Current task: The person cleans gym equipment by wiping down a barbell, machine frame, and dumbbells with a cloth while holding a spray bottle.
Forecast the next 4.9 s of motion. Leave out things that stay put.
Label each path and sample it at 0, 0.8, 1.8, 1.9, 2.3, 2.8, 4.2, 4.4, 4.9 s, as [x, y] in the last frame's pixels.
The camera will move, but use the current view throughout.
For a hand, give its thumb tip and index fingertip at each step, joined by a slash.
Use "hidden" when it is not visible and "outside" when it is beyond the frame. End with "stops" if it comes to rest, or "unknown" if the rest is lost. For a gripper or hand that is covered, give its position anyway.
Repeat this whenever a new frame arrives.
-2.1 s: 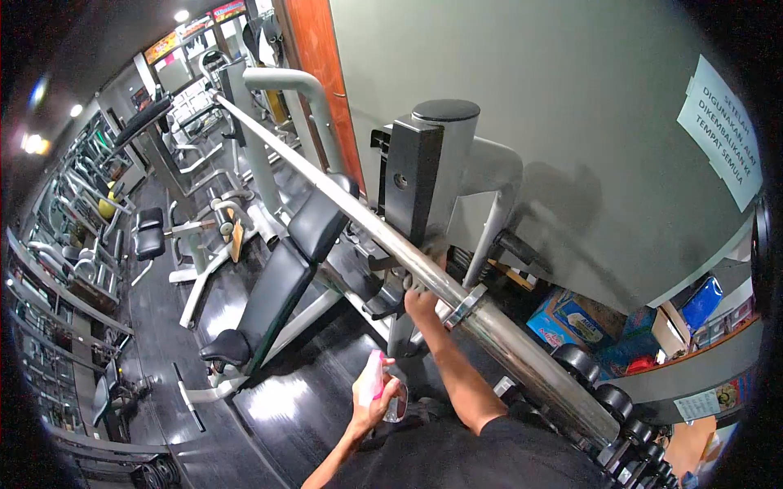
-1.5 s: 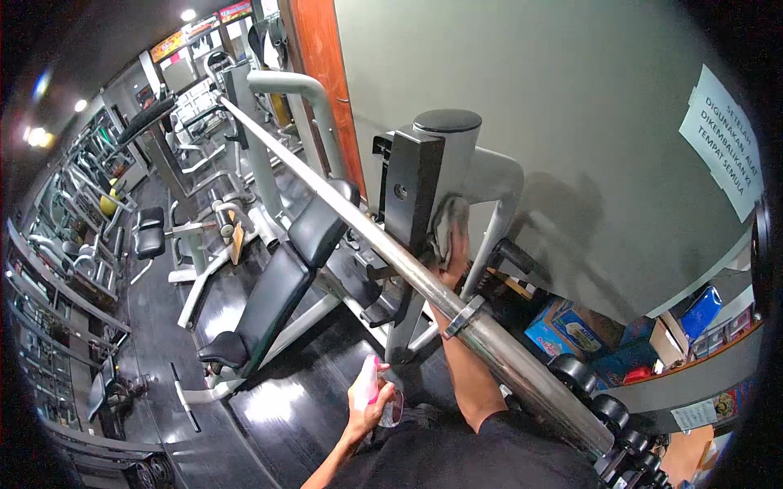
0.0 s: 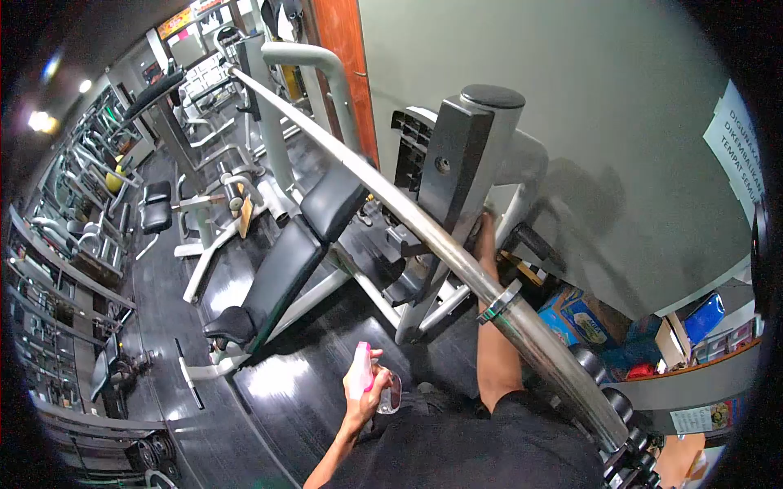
grey cleaning cloth: [482, 222] [430, 298] [421, 328] [415, 301] [400, 294] [450, 294] [491, 230] [488, 213] [448, 297]
left hand: [385, 366]/[375, 347] [397, 368]/[390, 349] [379, 380]/[371, 361] [381, 378]/[373, 360] [393, 378]/[385, 358] [392, 366]/[384, 346] [391, 366]/[384, 348] [382, 366]/[374, 348] [374, 365]/[369, 349]
right hand: [486, 207]/[472, 202] [425, 303]/[430, 289] [434, 329]/[428, 307] [428, 315]/[424, 288] [415, 304]/[408, 287] [457, 296]/[459, 289] [499, 247]/[492, 233] [490, 195]/[480, 191] [460, 288]/[455, 280]

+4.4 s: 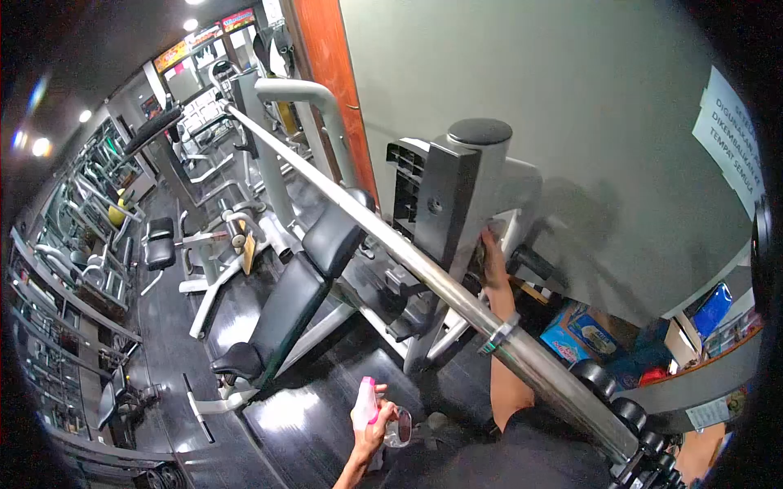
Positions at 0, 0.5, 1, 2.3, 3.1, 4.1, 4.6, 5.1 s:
clear spray bottle with pink nozzle: [384, 414] [372, 409] [363, 418] [390, 436] [388, 417] [358, 436] [338, 442] [355, 439]
grey cleaning cloth: [486, 242] [454, 325] [463, 315] [426, 387] [461, 371] [472, 290] [431, 361] [414, 377]
left hand: [390, 399]/[382, 382] [383, 399]/[377, 383] [376, 418]/[377, 401] [398, 434]/[399, 414] [403, 409]/[401, 404] [372, 430]/[370, 423] [352, 439]/[350, 425] [369, 441]/[369, 432]
right hand: [486, 225]/[476, 220] [465, 315]/[459, 308] [461, 314]/[460, 307] [428, 387]/[426, 385] [463, 374]/[467, 366] [474, 271]/[463, 272] [436, 351]/[432, 351] [416, 375]/[418, 375]

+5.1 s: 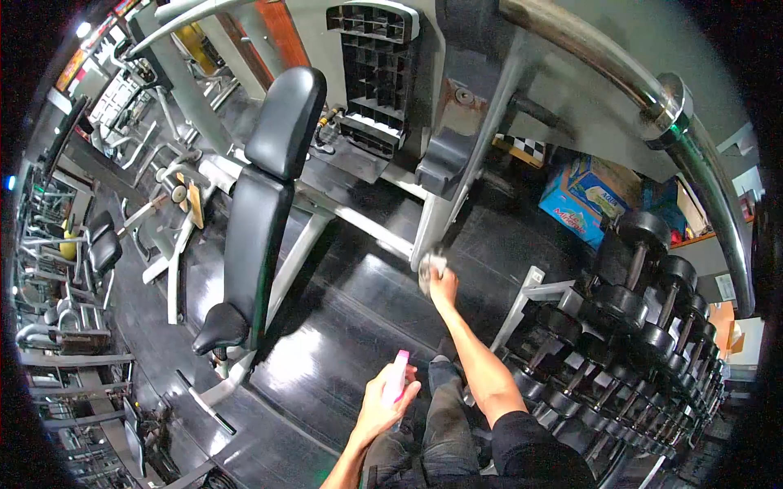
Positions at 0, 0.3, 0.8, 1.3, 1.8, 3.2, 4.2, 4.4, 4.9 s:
clear spray bottle with pink nozzle: [398, 386] [387, 391] [386, 391] [389, 397] [392, 399] [387, 390] outside outside [451, 461]
grey cleaning cloth: [432, 270] [429, 232] [420, 252] [470, 305] [479, 189] [449, 236] [452, 383] [481, 398] hidden
left hand: [420, 381]/[413, 367] [409, 387]/[399, 364] [405, 389]/[394, 360] [407, 395]/[402, 381] [406, 390]/[401, 379] [399, 383]/[393, 372] [420, 488]/[417, 441] outside/[442, 465] [493, 444]/[515, 390]
right hand: [434, 267]/[436, 266] [429, 248]/[429, 242] [425, 262]/[415, 257] [481, 295]/[473, 287] [474, 203]/[480, 178] [454, 217]/[441, 213] [477, 377]/[457, 361] [519, 398]/[485, 381] unknown

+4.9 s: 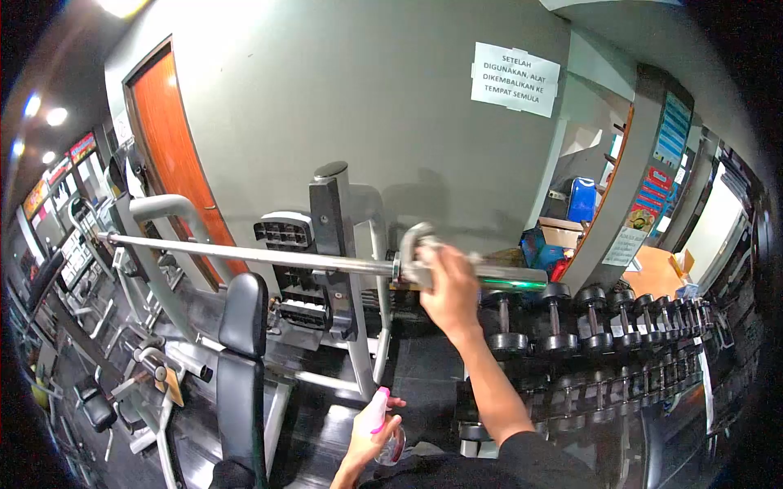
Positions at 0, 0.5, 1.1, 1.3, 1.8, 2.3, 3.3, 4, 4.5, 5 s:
clear spray bottle with pink nozzle: [384, 429] [393, 376] [383, 341] [382, 332] [383, 335] [383, 335] [387, 338] [384, 338] [376, 345] [380, 346]
grey cleaning cloth: [426, 257] [461, 267] [446, 258] [418, 256] [527, 263] [404, 258] [504, 263] [408, 259] [539, 264] [543, 274]
left hand: [398, 416]/[390, 388] [405, 364]/[402, 347] [393, 335]/[398, 321] [394, 328]/[398, 314] [398, 334]/[405, 322] [397, 333]/[400, 319] [400, 337]/[407, 321] [398, 338]/[404, 326] [389, 342]/[395, 331] [394, 345]/[399, 334]
right hand: [430, 276]/[430, 247] [478, 282]/[471, 265] [444, 276]/[445, 243] [427, 267]/[420, 245] [532, 268]/[537, 249] [405, 275]/[405, 251] [495, 284]/[516, 256] [405, 272]/[404, 241] [543, 259]/[550, 254] [537, 275]/[546, 268]

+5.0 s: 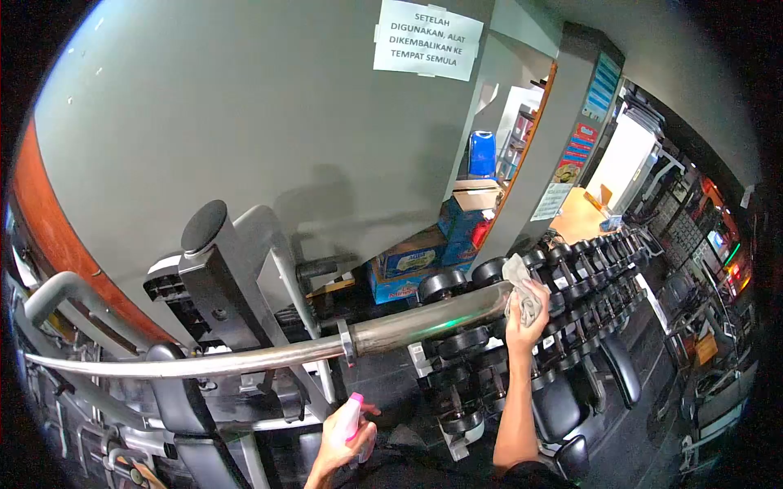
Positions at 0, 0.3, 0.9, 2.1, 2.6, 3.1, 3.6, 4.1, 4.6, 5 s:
clear spray bottle with pink nozzle: [358, 428] [364, 428] [355, 435] [354, 434] [356, 433] [368, 433] [369, 433] [361, 413] [398, 372] [417, 313]
grey cleaning cloth: [522, 289] [372, 332] [501, 271] [500, 272] [515, 295] [453, 302] [349, 330] [539, 300] [470, 365] [471, 310]
left hand: [373, 422]/[373, 406] [378, 418]/[379, 404] [367, 427]/[364, 409] [368, 428]/[365, 409] [372, 427]/[369, 408] [383, 427]/[381, 407] [383, 426]/[381, 408] [377, 412]/[370, 389] [398, 364]/[400, 354] [430, 304]/[426, 294]
right hand: [516, 291]/[525, 282] [374, 347]/[373, 317] [501, 262]/[505, 257] [502, 262]/[504, 255] [507, 294]/[519, 283] [455, 316]/[459, 295] [351, 334]/[354, 314] [539, 290]/[537, 288] [480, 354]/[472, 346] [476, 308]/[476, 300]

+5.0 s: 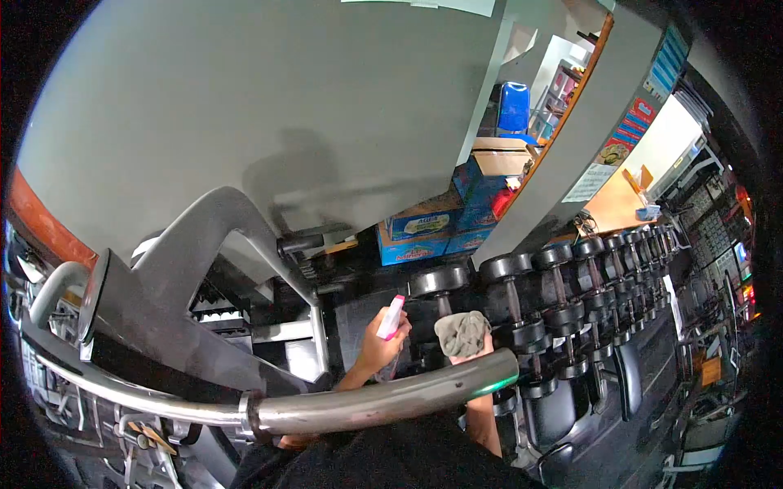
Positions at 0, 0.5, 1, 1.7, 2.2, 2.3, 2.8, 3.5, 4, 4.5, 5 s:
clear spray bottle with pink nozzle: [388, 337] [418, 318] [406, 324] [364, 343] [380, 345] [385, 343] [381, 346] [369, 350] [363, 349] [391, 343] [393, 344]
grey cleaning cloth: [461, 334] [466, 323] [457, 265] [408, 272] [474, 267] [473, 274] [443, 263] [405, 279] [432, 271] [473, 278] [445, 267]
left hand: [407, 327]/[403, 314] [442, 308]/[436, 302] [429, 316]/[427, 310] [381, 330]/[378, 320] [398, 332]/[396, 324] [405, 330]/[404, 322] [399, 333]/[397, 325] [385, 337]/[383, 327] [379, 334]/[375, 326] [410, 333]/[408, 323] [412, 335]/[411, 324]
right hand: [468, 334]/[472, 319] [487, 311]/[470, 302] [452, 275]/[462, 256] [401, 294]/[398, 285] [471, 265]/[475, 261] [477, 262]/[466, 262] [435, 272]/[440, 255] [401, 312]/[394, 293] [434, 285]/[426, 268] [475, 274]/[479, 268] [429, 283]/[437, 260]

